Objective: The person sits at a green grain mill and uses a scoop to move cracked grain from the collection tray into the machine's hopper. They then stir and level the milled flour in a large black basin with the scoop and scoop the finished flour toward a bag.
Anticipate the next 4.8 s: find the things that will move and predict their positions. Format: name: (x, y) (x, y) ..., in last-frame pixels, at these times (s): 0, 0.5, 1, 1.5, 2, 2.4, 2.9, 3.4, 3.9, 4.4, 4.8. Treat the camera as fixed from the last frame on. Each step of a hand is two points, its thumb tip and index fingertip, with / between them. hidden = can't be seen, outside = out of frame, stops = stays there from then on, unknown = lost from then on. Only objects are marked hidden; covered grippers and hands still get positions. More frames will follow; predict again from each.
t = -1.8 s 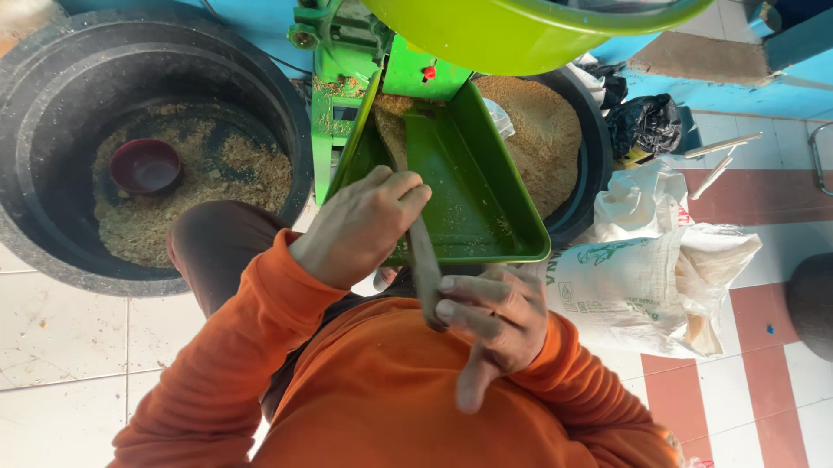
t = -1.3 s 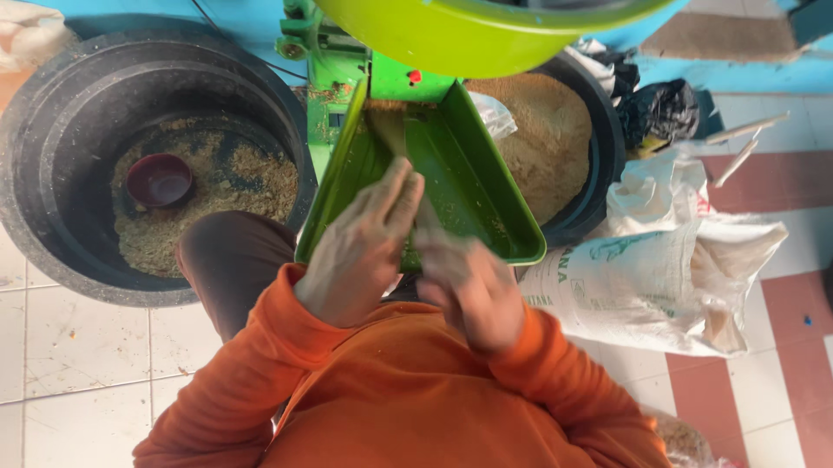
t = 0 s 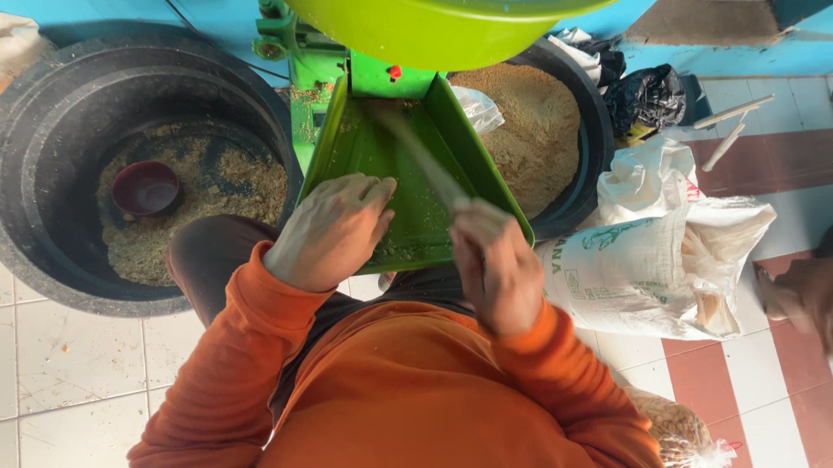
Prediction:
wooden spatula: (436, 175) (461, 174) (485, 182) (485, 186) (421, 186) (469, 190) (451, 171) (489, 185) (461, 181) (452, 178) (493, 189)
left hand: (387, 217)/(387, 188) (388, 220)/(387, 186) (373, 201)/(366, 197) (333, 169)/(331, 144) (350, 191)/(362, 165) (377, 218)/(377, 194) (375, 216)/(374, 188) (375, 211)/(373, 199) (375, 217)/(373, 193) (375, 218)/(373, 192) (371, 204)/(369, 189)
right hand: (469, 242)/(479, 234) (489, 232)/(500, 224) (555, 242)/(570, 230) (579, 241)/(594, 236) (441, 253)/(450, 236) (498, 245)/(513, 237) (470, 229)/(479, 217) (574, 271)/(591, 263) (479, 232)/(494, 224) (465, 224)/(474, 215) (621, 268)/(632, 258)

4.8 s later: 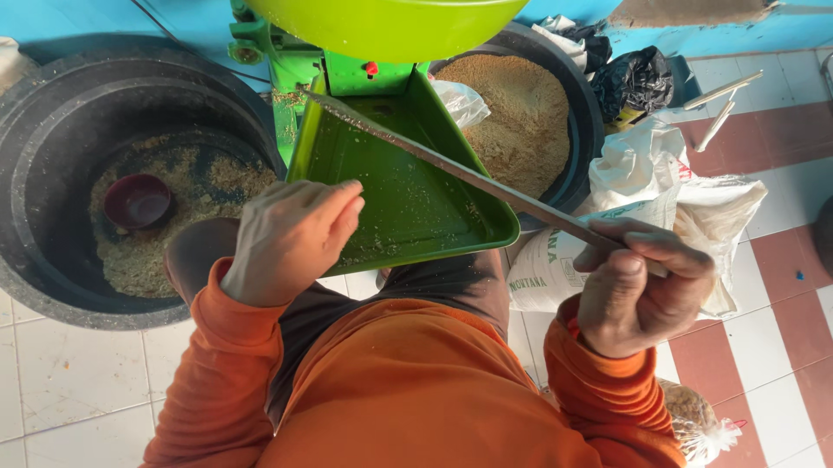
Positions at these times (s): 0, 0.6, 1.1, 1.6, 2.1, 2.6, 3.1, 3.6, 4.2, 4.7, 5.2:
wooden spatula: (479, 181) (468, 167) (595, 166) (598, 202) (655, 156) (478, 134) (462, 133) (446, 132) (452, 127) (452, 181) (453, 139)
left hand: (356, 203)/(354, 189) (350, 222)/(348, 206) (415, 230)/(436, 212) (402, 199)/(407, 142) (348, 189)/(363, 175) (472, 96)/(481, 83) (447, 116)/(446, 104) (452, 112)/(448, 98) (451, 112)/(441, 101) (460, 116)/(446, 107) (451, 122)/(437, 111)
right hand: (612, 253)/(623, 243) (574, 218)/(578, 198) outside outside/(821, 242) (780, 202)/(753, 198) (540, 130)/(532, 135) (450, 110)/(451, 112) (455, 123)/(448, 125) (448, 120)/(438, 123) (484, 198)/(483, 198) (475, 165)/(474, 156)

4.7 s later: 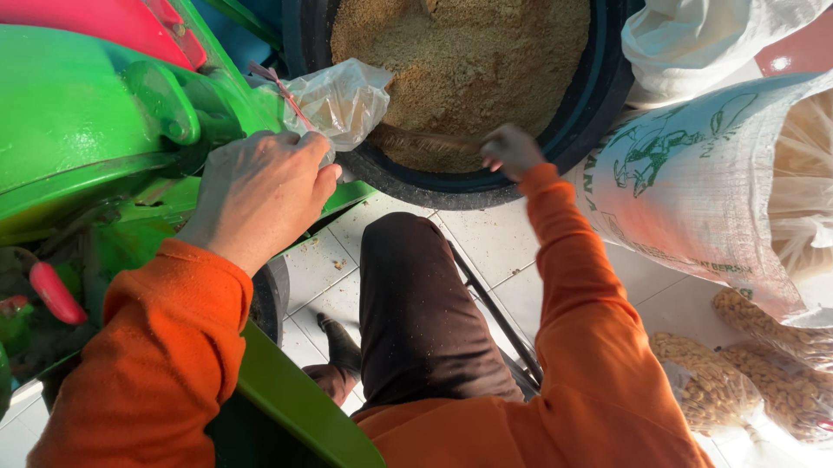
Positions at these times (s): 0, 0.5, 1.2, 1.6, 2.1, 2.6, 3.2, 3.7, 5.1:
wooden spatula: (432, 139) (410, 79) (517, 91) (484, 139) (419, 155) (414, 149) (411, 144) (489, 103) (143, 312)
left hand: (337, 171)/(312, 166) (331, 182)/(306, 176) (335, 137)/(315, 131) (347, 161)/(331, 139) (313, 315)/(304, 275) (245, 457)/(216, 423) outside/(187, 460) outside outside
right hand: (481, 144)/(482, 140) (455, 99)/(449, 84) (525, 147)/(537, 118) (516, 189)/(502, 157) (445, 183)/(423, 156) (441, 183)/(427, 151) (440, 180)/(427, 154) (514, 194)/(510, 152) (191, 408)/(115, 435)

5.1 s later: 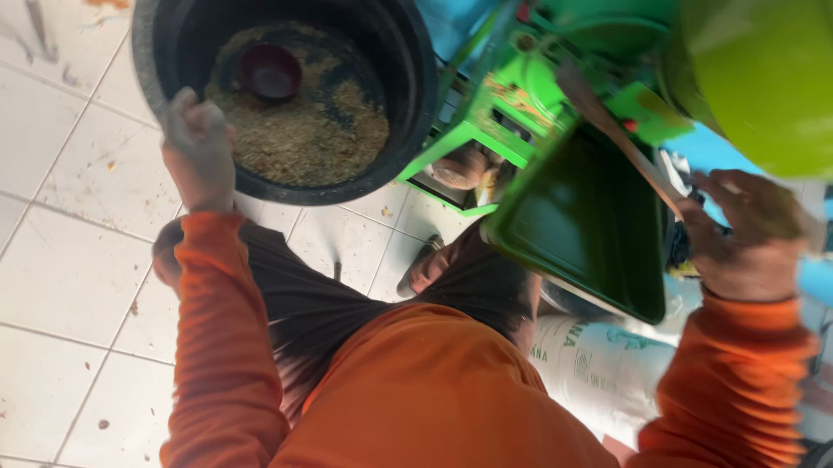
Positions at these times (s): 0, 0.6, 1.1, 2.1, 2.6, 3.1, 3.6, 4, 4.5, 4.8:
wooden spatula: (634, 153) (609, 129) hidden hidden hidden hidden hidden hidden hidden hidden
black bowl with red interior: (269, 73) (269, 73) (265, 78) (264, 86) (241, 83) (241, 83) (241, 83) (266, 94) (273, 85) (266, 103)
left hand: (220, 108)/(200, 86) (243, 79)/(234, 71) (282, 126)/(259, 113) (296, 132)/(283, 128) (274, 94)/(259, 87) (269, 59)/(253, 47) (267, 52)/(249, 38) (284, 66)/(270, 57) (290, 75)/(274, 65) (291, 82)/(276, 74)
right hand: (676, 208)/(694, 187) (288, 105)/(304, 95) (285, 77)/(294, 62) (281, 122)/(250, 95) (216, 111)/(207, 108) (217, 80)/(211, 73) (238, 94)/(237, 64) (270, 107)/(268, 80) (277, 96)/(288, 73) (261, 87)/(281, 85)

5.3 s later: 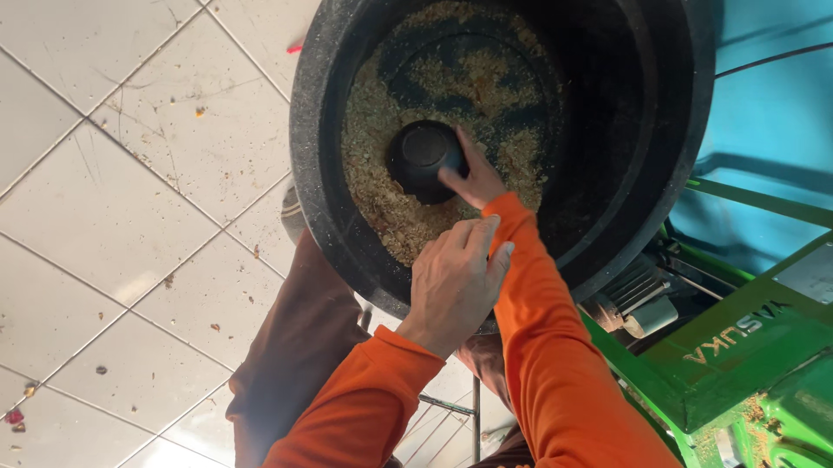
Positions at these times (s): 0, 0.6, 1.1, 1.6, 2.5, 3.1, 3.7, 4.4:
black bowl with red interior: (427, 160) (446, 121) (396, 96) (499, 127) (520, 205) (475, 221) (473, 238) (572, 286)
large black basin of cracked grain: (501, 120) (501, 120) (501, 120) (501, 120) (476, 138) (481, 142) (492, 144) (492, 144)
left hand: (509, 250)/(492, 217) (508, 257)/(493, 225) (500, 260)/(486, 227) (505, 273)/(490, 237) (518, 332)/(526, 285) (524, 345)/(529, 310) (469, 307)/(469, 296) (580, 294)/(586, 219)
right hand: (429, 166)/(452, 110) (486, 132)/(479, 86) (416, 121)/(386, 79) (482, 153)/(494, 100) (505, 225)/(513, 181) (468, 222)/(475, 193) (496, 206)/(477, 191) (620, 256)/(575, 216)

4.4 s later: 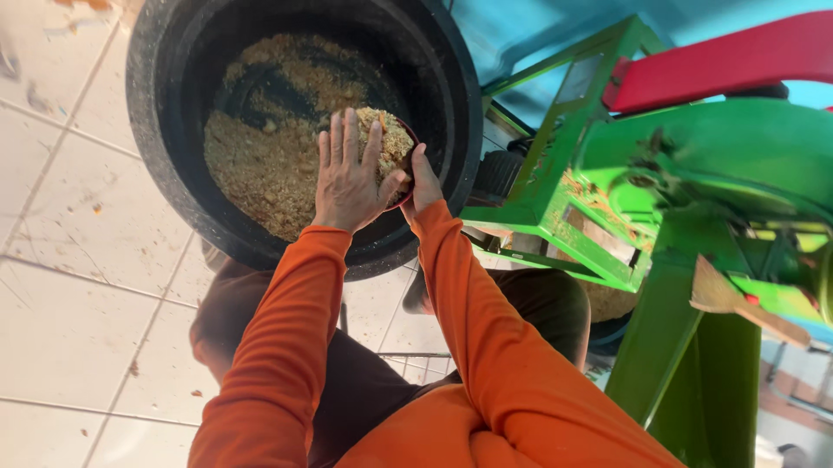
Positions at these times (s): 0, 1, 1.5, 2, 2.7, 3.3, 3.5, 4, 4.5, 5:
black bowl with red interior: (377, 156) (398, 186) (411, 241) outside (756, 399) (798, 431) (829, 458) (781, 467) (783, 446) outside
left hand: (406, 169)/(376, 115) (444, 207)/(400, 125) (339, 223)/(372, 90) outside/(775, 323) (793, 384)/(701, 304) (773, 386)/(714, 322) (736, 356)/(666, 297) (641, 309)/(664, 275) (649, 431)/(653, 417) (591, 347)/(633, 340)
right hand: (422, 131)/(384, 125) (480, 175)/(411, 153) (545, 242)/(446, 208) outside/(798, 371) (763, 430)/(823, 377) (708, 458)/outside outside outside outside outside

